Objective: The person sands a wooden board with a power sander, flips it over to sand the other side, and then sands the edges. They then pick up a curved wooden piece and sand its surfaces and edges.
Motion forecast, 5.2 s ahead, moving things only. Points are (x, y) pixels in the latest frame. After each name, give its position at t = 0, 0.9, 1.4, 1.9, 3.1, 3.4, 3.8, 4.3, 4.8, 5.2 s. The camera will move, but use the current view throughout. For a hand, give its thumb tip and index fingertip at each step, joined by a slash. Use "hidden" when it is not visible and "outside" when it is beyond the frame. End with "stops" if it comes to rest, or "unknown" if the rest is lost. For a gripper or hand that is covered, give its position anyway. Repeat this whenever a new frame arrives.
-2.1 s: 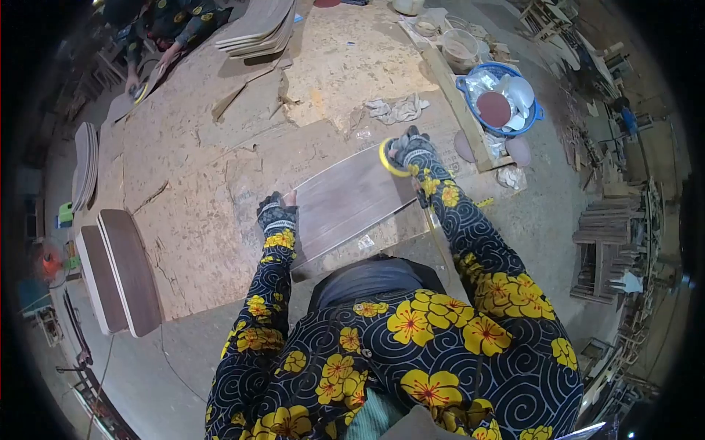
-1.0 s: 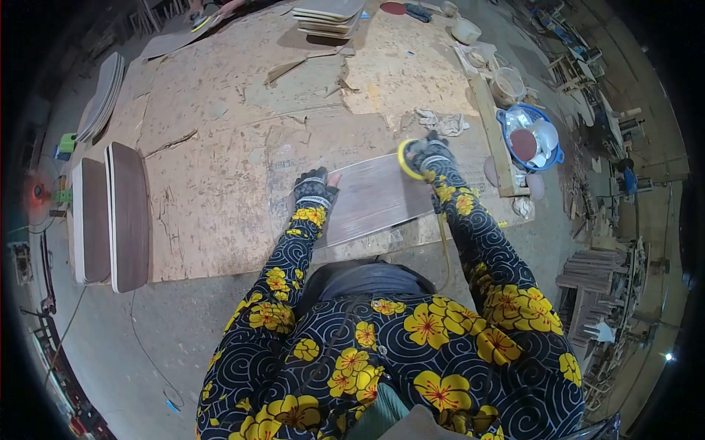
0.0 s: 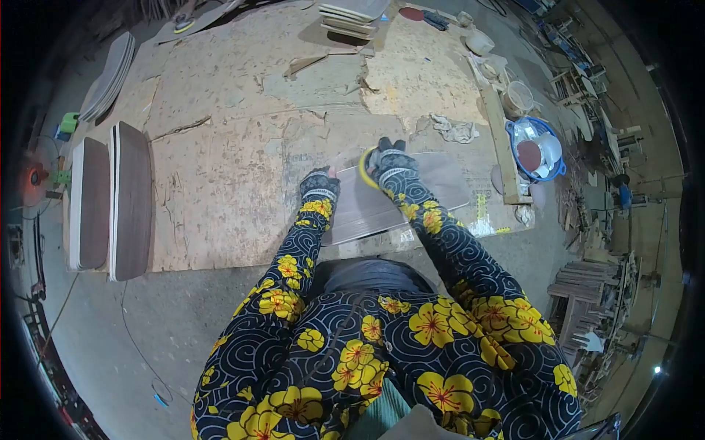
power sander with yellow pad: (377, 167) (434, 175) (445, 180) (451, 189) (430, 191) (456, 187) (436, 186) (411, 176) (406, 172) (394, 161)
curved wooden board: (394, 197) (387, 195) (390, 193) (387, 193) (386, 190) (388, 191) (374, 193) (360, 196) stops
left hand: (334, 169)/(329, 172) (334, 170)/(329, 173) (334, 171)/(327, 171) (334, 171)/(329, 174) (352, 224)/(326, 197) (348, 237)/(325, 194) (336, 235)/(325, 191) (325, 242)/(323, 199) unknown
right hand: (371, 172)/(381, 145) (431, 172)/(450, 160) (435, 178)/(446, 166) (442, 190)/(456, 174) (431, 195)/(445, 174) (453, 189)/(461, 177) (429, 182)/(446, 164) (410, 186)/(428, 167) (395, 174)/(419, 157) (388, 154)/(395, 150)

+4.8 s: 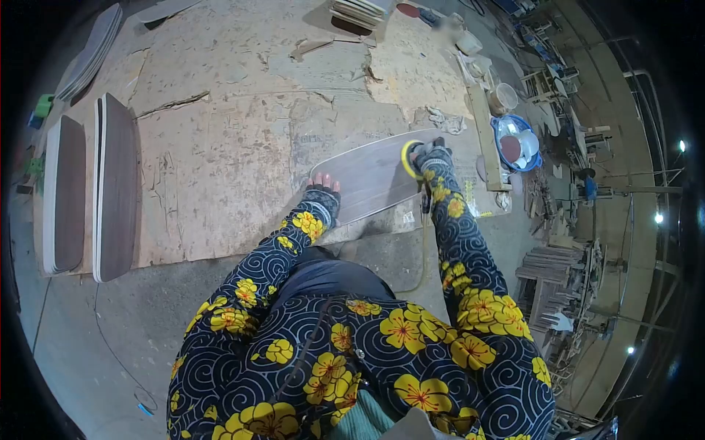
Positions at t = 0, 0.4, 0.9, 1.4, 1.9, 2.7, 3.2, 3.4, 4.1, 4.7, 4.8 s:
power sander with yellow pad: (416, 157) (406, 146) (386, 148) (358, 150) (386, 151) (412, 170) (405, 165) (404, 175) (398, 157) (366, 165) (362, 162)
right hand: (408, 159)/(427, 145) (402, 140)/(406, 137) (384, 149)/(398, 131) (359, 156)/(360, 137) (386, 153)/(393, 140) (414, 174)/(429, 157) (405, 168)/(420, 151) (405, 183)/(418, 162) (397, 161)/(410, 142) (371, 171)/(376, 146) (365, 169)/(370, 145)

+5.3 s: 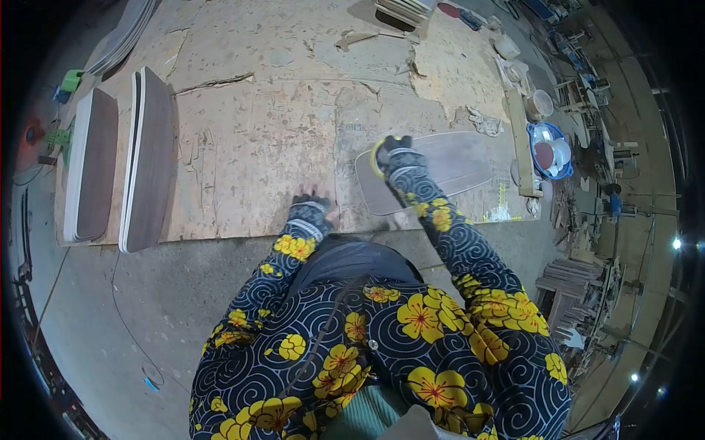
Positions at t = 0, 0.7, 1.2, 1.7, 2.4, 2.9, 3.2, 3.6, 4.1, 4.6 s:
power sander with yellow pad: (384, 157) (466, 170) (492, 171) (486, 173) (480, 175) (466, 180) (477, 177) (471, 175) (457, 171) (458, 178)
curved wooden board: (425, 170) (431, 170) (446, 167) (449, 165) (443, 165) (442, 166) (436, 166) (432, 167) (427, 168) (419, 175)
left hand: (336, 218)/(328, 195) (386, 203)/(384, 167) (386, 201)/(389, 159) (386, 202)/(388, 159) (384, 201)/(386, 159) (385, 203)/(389, 160) (385, 201)/(387, 160) (386, 203)/(389, 161) (390, 202)/(390, 160) (393, 187)/(391, 165)
right hand: (387, 168)/(388, 143) (464, 176)/(480, 160) (490, 173)/(502, 160) (485, 176)/(495, 162) (478, 179)/(489, 164) (466, 186)/(477, 170) (476, 177)/(486, 167) (469, 178)/(482, 164) (457, 175)/(470, 159) (455, 191)/(461, 177)

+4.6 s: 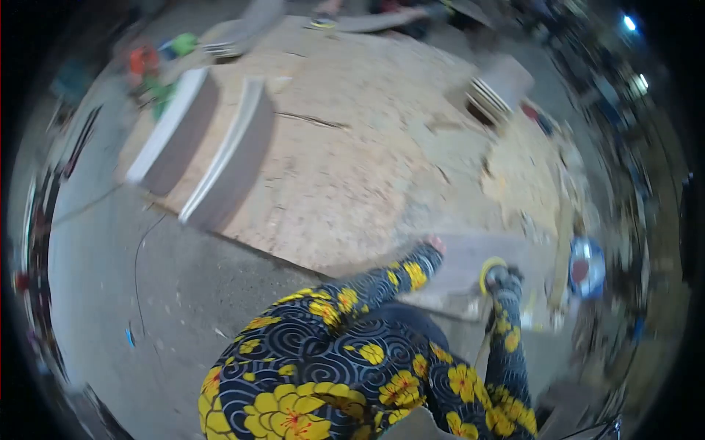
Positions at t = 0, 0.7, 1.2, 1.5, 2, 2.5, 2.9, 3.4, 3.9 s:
power sander with yellow pad: (495, 276) (508, 249) (514, 251) (507, 249) (503, 248) (496, 237) (490, 238) (489, 261) (514, 264)
curved wooden board: (463, 265) (460, 260) (466, 258) (463, 259) (465, 259) (470, 258) (470, 258) (486, 255) (483, 260)
left hand: (437, 268)/(441, 249) (425, 283)/(430, 250) (424, 288)/(430, 250) (424, 288)/(429, 249) (421, 288)/(426, 248) (420, 287)/(427, 247) (411, 296)/(407, 267) (467, 247)/(461, 226) (493, 236)/(473, 224)
right hand: (489, 287)/(497, 276) (500, 251)/(514, 236) (512, 246)/(519, 243) (504, 253)/(519, 234) (505, 250)/(516, 237) (495, 233)/(503, 225) (490, 236)/(496, 232) (488, 266)/(495, 255) (515, 267)/(523, 257)

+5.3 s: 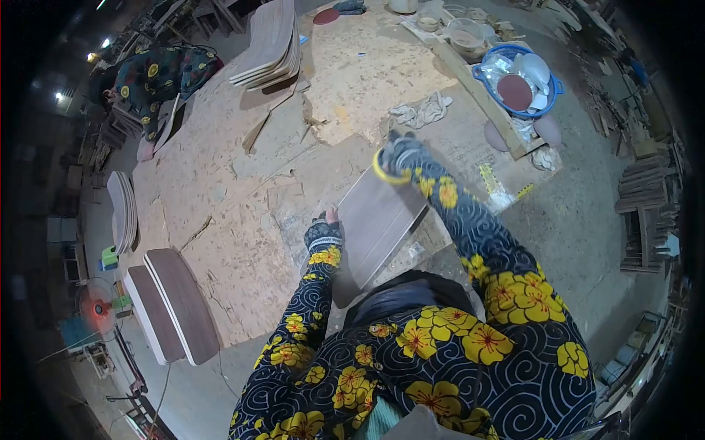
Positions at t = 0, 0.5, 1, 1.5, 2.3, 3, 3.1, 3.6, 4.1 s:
power sander with yellow pad: (391, 164) (458, 200) (460, 219) (350, 240) (374, 183) (371, 185) (341, 204) (282, 245) (268, 258)
curved wooden board: (374, 222) (367, 209) (330, 220) (343, 233) (337, 238) (334, 239) (330, 241) (338, 235) (342, 229)
left hand: (330, 210)/(329, 217) (338, 205)/(319, 196) (339, 239)/(344, 235) (285, 267)/(264, 256) (293, 282)/(274, 258) (293, 282)/(276, 261) (292, 285)/(278, 265) (297, 281)/(272, 265) (296, 296)/(280, 287)
right hand: (386, 167)/(392, 148) (458, 197)/(465, 193) (460, 225)/(482, 200) (351, 250)/(352, 221) (370, 188)/(373, 170) (366, 182)/(372, 168) (338, 200)/(346, 183) (278, 245)/(275, 228) (265, 263)/(259, 252)

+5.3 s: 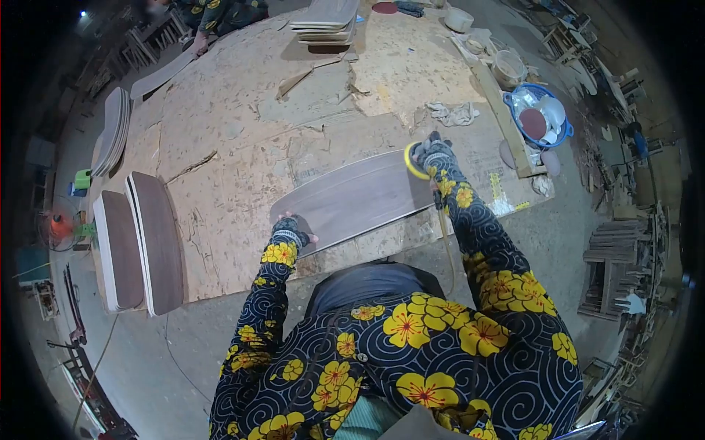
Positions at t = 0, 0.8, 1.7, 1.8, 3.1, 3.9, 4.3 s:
power sander with yellow pad: (420, 158) (411, 187) (398, 201) (370, 208) (266, 226) (281, 221) (297, 202)
curved wooden board: (355, 198) (337, 208) (328, 209) (326, 211) (287, 237) stops
left hand: (315, 242)/(292, 215) (314, 244)/(288, 212) (313, 243)/(290, 212) (313, 244)/(289, 212) (301, 279)/(294, 260) (298, 273)/(294, 265) (318, 257)/(310, 238)
right hand: (417, 149)/(425, 142) (407, 189)/(424, 167) (396, 205)/(411, 181) (370, 214)/(380, 189) (262, 225)/(258, 210) (280, 223)/(274, 206) (287, 198)/(290, 182)

